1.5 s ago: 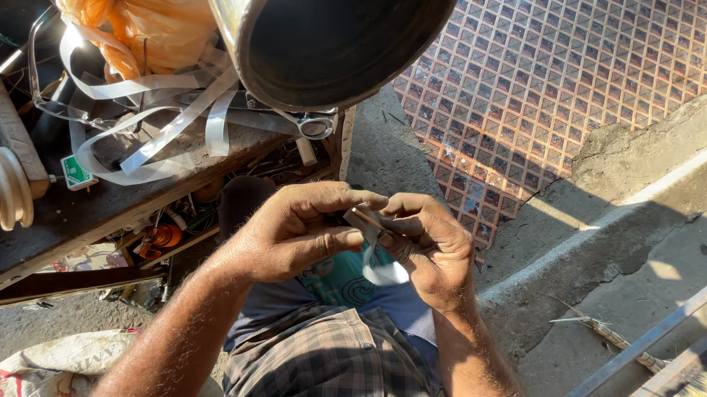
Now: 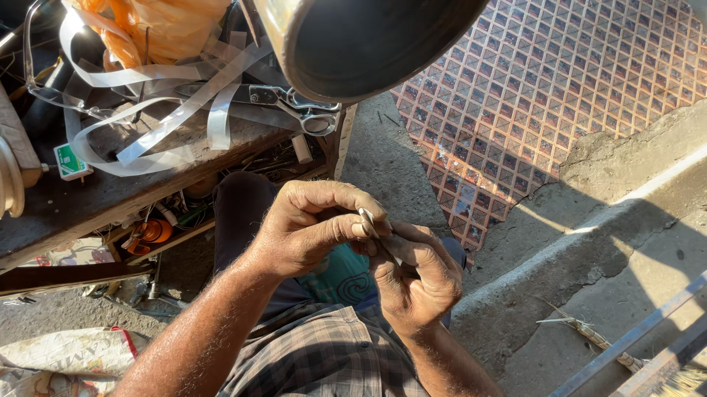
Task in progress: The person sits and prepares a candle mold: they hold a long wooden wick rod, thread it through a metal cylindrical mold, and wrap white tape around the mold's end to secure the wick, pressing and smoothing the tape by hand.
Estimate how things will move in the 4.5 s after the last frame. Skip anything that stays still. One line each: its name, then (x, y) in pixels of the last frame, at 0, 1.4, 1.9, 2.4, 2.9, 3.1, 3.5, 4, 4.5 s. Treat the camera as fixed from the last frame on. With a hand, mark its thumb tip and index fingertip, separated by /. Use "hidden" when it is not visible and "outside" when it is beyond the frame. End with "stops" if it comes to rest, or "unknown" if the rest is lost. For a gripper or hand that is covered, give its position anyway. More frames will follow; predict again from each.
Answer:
long thin wooden stick: (384, 247) (402, 258) (483, 315) (521, 326) (380, 92) (406, 131) (404, 208) (411, 226) (478, 280)
translucent white plastic strip: (376, 234) (399, 248) (438, 301) (478, 295) (381, 85) (414, 118) (407, 202) (418, 236) (458, 253)
left hand: (362, 226)/(376, 216) (380, 223)/(393, 215) (374, 201)/(368, 144) (308, 166)/(298, 162) (345, 112)/(335, 76) (348, 110)/(372, 83) (337, 139)/(375, 133) (343, 122)/(375, 102) (340, 135)/(345, 74)
right hand: (373, 252)/(387, 238) (413, 292)/(421, 273) (400, 142)/(393, 126) (379, 101)/(392, 99) (414, 142)/(411, 104) (436, 184)/(439, 154) (424, 234)/(422, 194) (430, 241)/(424, 230) (386, 126)/(369, 123)

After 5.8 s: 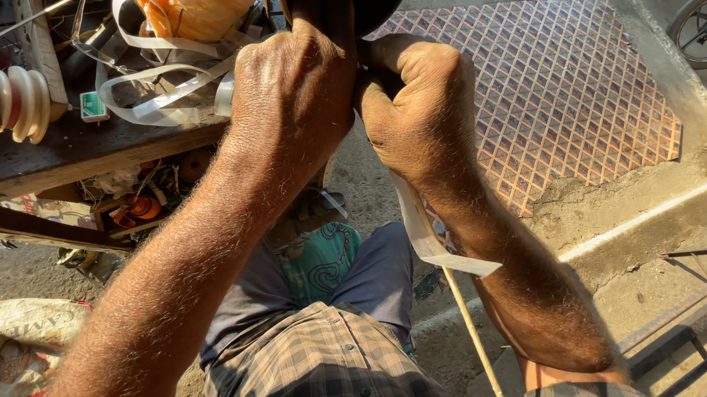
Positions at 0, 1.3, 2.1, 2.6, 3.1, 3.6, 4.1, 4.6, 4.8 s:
long thin wooden stick: (451, 281) (464, 232) (446, 238) (438, 232) (434, 224) (436, 232) (460, 239) (398, 153) (389, 171)
translucent white plastic strip: (411, 210) (429, 192) (419, 200) (415, 187) (420, 197) (417, 199) (425, 206) (390, 156) (385, 177)
left hand: (337, 74)/(318, 48) (358, 70)/(345, 61) (355, 78)/(337, 58) (353, 65)/outside (348, 76)/(331, 5) (351, 78)/(326, 24) (353, 63)/outside (326, 75)/(339, 59) (312, 75)/(352, 63)
right hand: (371, 74)/(354, 57) (389, 58)/(381, 43) (390, 74)/(374, 57) (376, 76)/(362, 49) (381, 91)/(369, 67) (376, 87)/(362, 66) (384, 80)/(386, 74) (401, 166)/(400, 151) (399, 202)/(397, 183)

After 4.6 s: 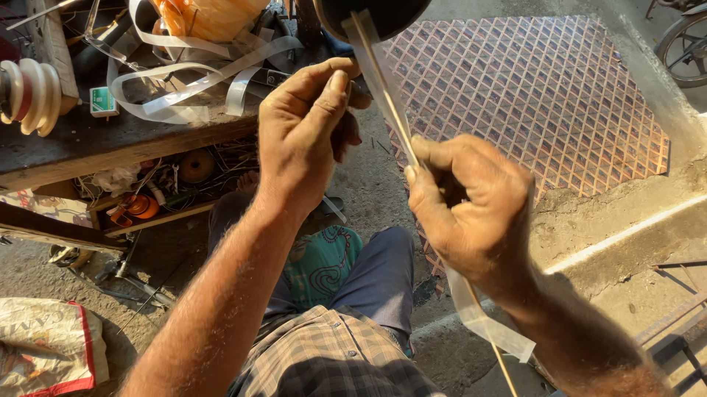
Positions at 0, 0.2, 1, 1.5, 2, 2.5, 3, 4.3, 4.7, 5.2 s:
long thin wooden stick: (412, 157) (402, 174) (402, 180) (398, 222) (385, 168) (378, 163) (384, 157) (382, 172) (428, 229) (444, 205)
translucent white plastic strip: (404, 160) (398, 180) (396, 169) (396, 217) (390, 224) (374, 224) (380, 154) (378, 169) (408, 184) (425, 173)
left hand: (345, 79)/(357, 65) (332, 79)/(369, 69) (351, 80)/(382, 99) (345, 84)/(382, 121) (338, 70)/(379, 104) (344, 78)/(382, 115) (340, 82)/(378, 123) (341, 83)/(372, 86) (371, 89)/(370, 62) (350, 85)/(357, 47)
right hand: (414, 169)/(413, 155) (411, 204)/(410, 186) (390, 172)/(399, 146) (400, 181)/(400, 152) (383, 186)/(396, 161) (381, 195)/(392, 167) (390, 175)/(399, 145) (397, 188)/(394, 175) (396, 115)/(389, 96) (397, 59)/(377, 50)

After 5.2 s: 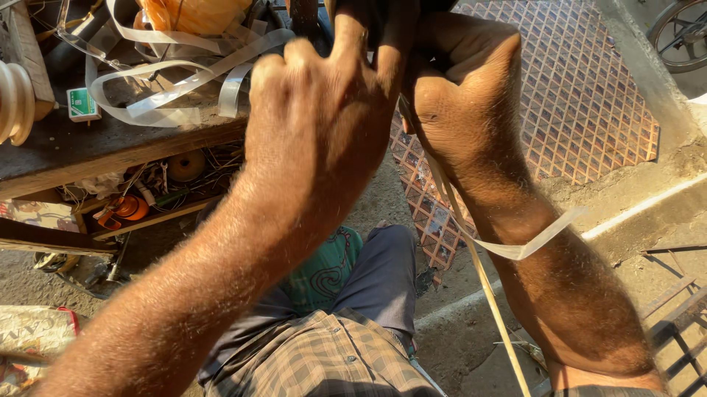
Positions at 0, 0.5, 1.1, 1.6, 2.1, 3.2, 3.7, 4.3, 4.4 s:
long thin wooden stick: (457, 215) (455, 233) (441, 234) (479, 234) (454, 227) (430, 229) stops
translucent white plastic strip: (437, 182) (438, 191) (431, 211) (450, 186) (436, 186) (413, 176) (406, 175) (397, 135) (392, 133)
left hand: (357, 88)/(365, 49) (346, 71)/(338, 70) (349, 95)/(343, 6) (356, 79)/outside (358, 81)/(360, 21) (302, 98)/(300, 64) (289, 84)/outside (289, 123)/(278, 1) (286, 130)/(279, 19)
right hand: (409, 63)/(388, 54) (390, 66)/(373, 47) (393, 105)/(376, 73) (407, 81)/(386, 56) (401, 77)/(379, 58) (372, 66)/(355, 45) (377, 66)/(352, 48) (364, 37)/(364, 18) (359, 39)/(367, 23)

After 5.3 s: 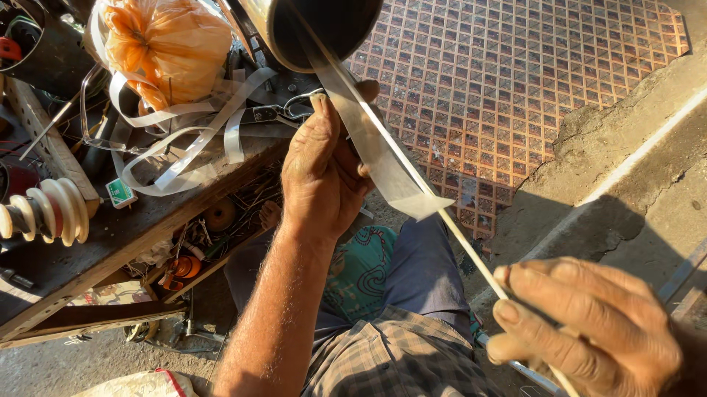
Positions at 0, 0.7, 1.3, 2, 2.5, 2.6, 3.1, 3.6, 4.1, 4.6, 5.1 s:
long thin wooden stick: (425, 190) (449, 213) (450, 211) (451, 215) (454, 216) (452, 216) (446, 223) (450, 222) (455, 229) (460, 227) (462, 224)
translucent white plastic strip: (353, 119) (359, 105) (371, 118) (375, 129) (387, 139) (382, 143) (385, 137) (387, 135) (397, 139) stops
left hand: (314, 107)/(366, 97) (311, 72)/(352, 62) (325, 107)/(378, 90) (368, 163)/(418, 136) (430, 217)/(450, 168) (405, 209)/(446, 160) (426, 200)/(437, 167) (443, 222)/(447, 174) (421, 200)/(436, 171) (427, 188)/(433, 192) (430, 186)/(437, 184)
right hand: (489, 340)/(490, 293) (517, 297)/(508, 274) (502, 294)/(497, 260) (500, 299)/(496, 261) (500, 302)/(495, 262) (500, 302)/(496, 263) (488, 311)/(487, 270) (484, 305)/(487, 265) (477, 300)/(489, 258) (446, 242)/(470, 210) (448, 233)/(476, 207)

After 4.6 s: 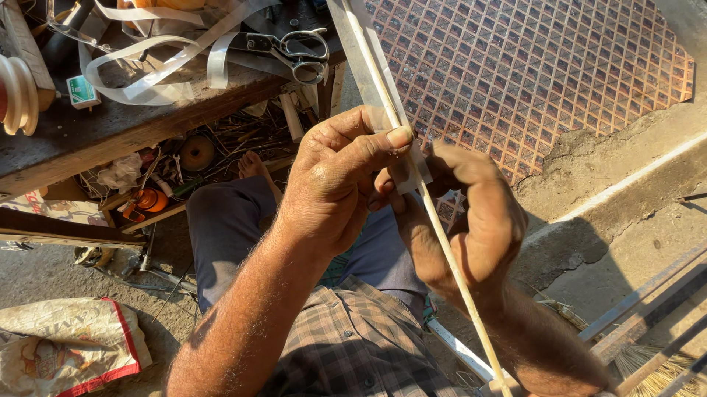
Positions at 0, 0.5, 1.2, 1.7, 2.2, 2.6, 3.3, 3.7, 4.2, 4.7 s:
long thin wooden stick: (420, 183) (423, 181) (423, 178) (418, 175) (413, 145) (402, 128) (387, 135) (361, 133) (372, 146) (384, 118)
translucent white plastic strip: (376, 77) (380, 79) (385, 84) (383, 90) (367, 42) outside (340, 6) outside hidden hidden
left hand: (394, 135)/(400, 142) (398, 133)/(407, 135) (331, 45)/(392, 42) (340, 34)/(384, 49) outside (316, 11)/(361, 11) (319, 55)/outside (285, 50)/outside (291, 87)/(301, 45) (309, 41)/outside
right hand: (403, 197)/(434, 167) (408, 189)/(441, 168) (415, 182)/(432, 181) (418, 191)/(432, 187) (389, 107)/(405, 122) (356, 37)/(368, 49) (334, 27)/(351, 46) outside outside (368, 122)/(389, 83)

